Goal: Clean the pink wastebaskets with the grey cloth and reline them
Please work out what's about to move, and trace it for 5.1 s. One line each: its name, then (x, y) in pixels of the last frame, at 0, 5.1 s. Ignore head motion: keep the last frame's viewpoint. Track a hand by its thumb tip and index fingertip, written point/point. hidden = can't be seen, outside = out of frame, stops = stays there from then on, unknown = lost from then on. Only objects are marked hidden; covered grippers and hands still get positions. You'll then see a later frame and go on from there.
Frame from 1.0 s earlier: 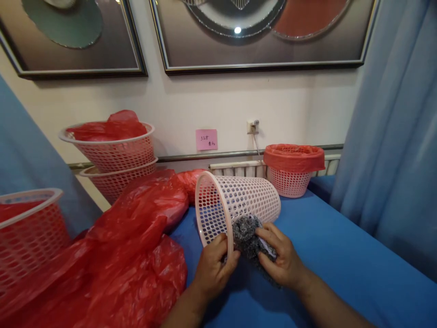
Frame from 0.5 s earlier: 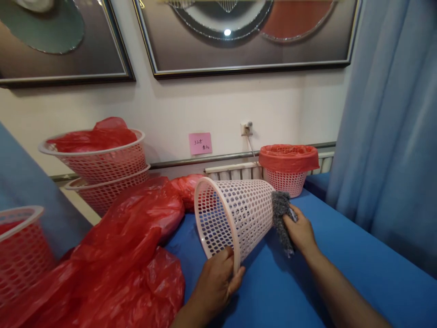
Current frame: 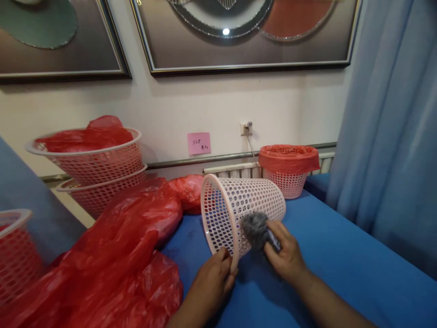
pink mesh wastebasket: (242, 210) (223, 207)
grey cloth: (258, 231) (289, 225)
left hand: (235, 270)/(238, 273) (185, 232)/(168, 219)
right hand: (270, 241)/(264, 224) (284, 213)/(280, 209)

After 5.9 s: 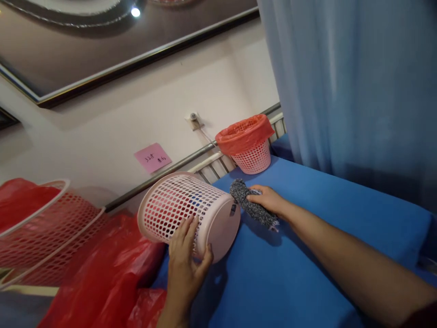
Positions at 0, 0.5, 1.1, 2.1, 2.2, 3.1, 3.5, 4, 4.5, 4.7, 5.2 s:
grey cloth: (252, 204) (231, 215) (233, 212) (251, 230) (256, 214) (222, 243) (219, 237) (240, 225) (223, 248) (233, 222) (239, 212)
left hand: (205, 242)/(199, 219) (207, 241)/(199, 220) (204, 245)/(194, 226) (205, 248)/(194, 230) stops
right hand: (247, 199)/(243, 194) (237, 220)/(229, 206) (239, 214)/(232, 203) (249, 222)/(244, 217) (252, 208)/(250, 202) (234, 250)/(225, 243) (232, 244)/(219, 233) (248, 223)/(244, 218) (234, 251)/(224, 241) (241, 227)/(233, 218) (243, 214)/(237, 204)

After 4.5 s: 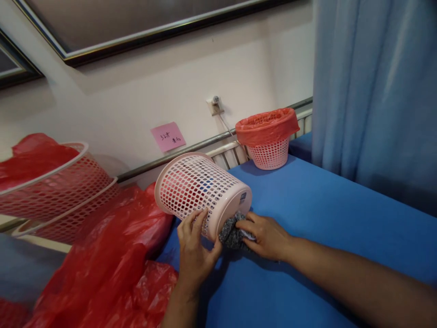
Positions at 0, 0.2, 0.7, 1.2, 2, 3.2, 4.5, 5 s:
grey cloth: (234, 234) (245, 210) (254, 201) (257, 195) (255, 218) (234, 244) (236, 246) (228, 226)
right hand: (245, 238)/(235, 228) (253, 216)/(245, 206) (259, 204)/(254, 193) (263, 200)/(259, 186) (256, 212)/(255, 205) (244, 248)/(239, 243) (247, 251)/(235, 242) (240, 234)/(229, 223)

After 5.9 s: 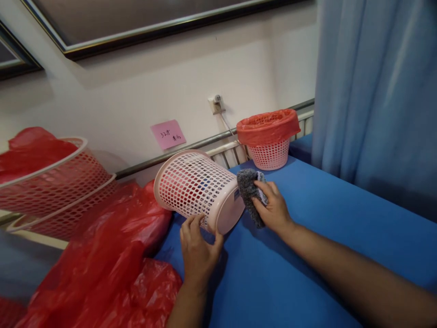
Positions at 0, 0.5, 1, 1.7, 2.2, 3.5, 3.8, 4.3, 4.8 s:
pink mesh wastebasket: (199, 190) (197, 190) (195, 191) (193, 191) (193, 191) (193, 190) (191, 191) stops
grey cloth: (251, 193) (253, 199) (234, 232) (235, 212) (232, 222) (230, 202) (233, 202) (246, 200) (244, 220)
right hand: (254, 200)/(250, 185) (256, 199)/(251, 187) (248, 234)/(236, 224) (248, 219)/(237, 208) (244, 224)/(234, 214) (239, 212)/(230, 197) (243, 213)/(232, 200) (248, 196)/(245, 187) (241, 215)/(236, 209)

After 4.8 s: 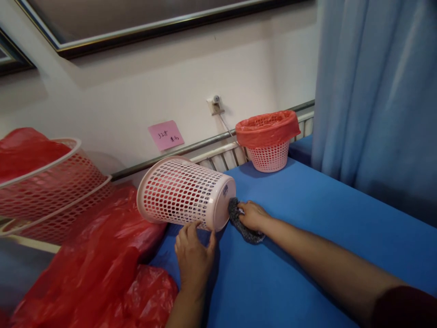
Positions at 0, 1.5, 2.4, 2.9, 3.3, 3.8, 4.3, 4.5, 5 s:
pink mesh wastebasket: (186, 193) (186, 193) (186, 194) (184, 195) (185, 195) (184, 195) (187, 198) (192, 203) (199, 189)
grey cloth: (242, 224) (233, 257) (248, 203) (246, 204) (246, 225) (235, 215) (237, 238) (257, 254) (259, 190)
left hand: (209, 231)/(200, 222) (201, 238)/(202, 225) (203, 239)/(205, 225) (202, 238)/(204, 225) (202, 238)/(205, 225) (202, 238)/(206, 226) (212, 239)/(214, 225) (225, 245)/(230, 226) (205, 225)/(205, 210)
right hand: (240, 219)/(235, 212) (234, 254)/(225, 249) (249, 198)/(248, 187) (247, 197)/(243, 188) (245, 215)/(238, 207) (243, 216)/(236, 210) (245, 237)/(236, 234) (255, 246)/(239, 240) (261, 188)/(258, 175)

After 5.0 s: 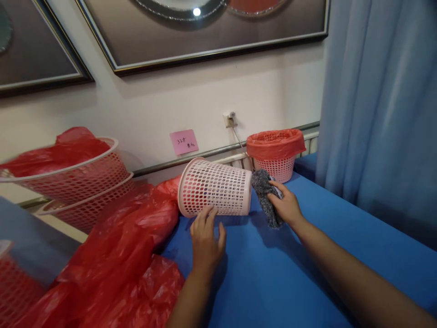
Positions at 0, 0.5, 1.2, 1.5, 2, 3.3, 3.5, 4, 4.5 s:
pink mesh wastebasket: (215, 189) (214, 183) (202, 197) (208, 193) (209, 194) (229, 201) (230, 208) (215, 214) hidden
grey cloth: (266, 196) (254, 216) (226, 262) (234, 193) (257, 193) (279, 218) (281, 213) (263, 221) (268, 231)
left hand: (218, 220)/(218, 207) (218, 170)/(213, 162) (183, 193)/(182, 198) (191, 206)/(192, 209) (199, 218)/(198, 218) (233, 256)/(233, 233) (237, 271)/(243, 251) (249, 277)/(249, 246) unknown

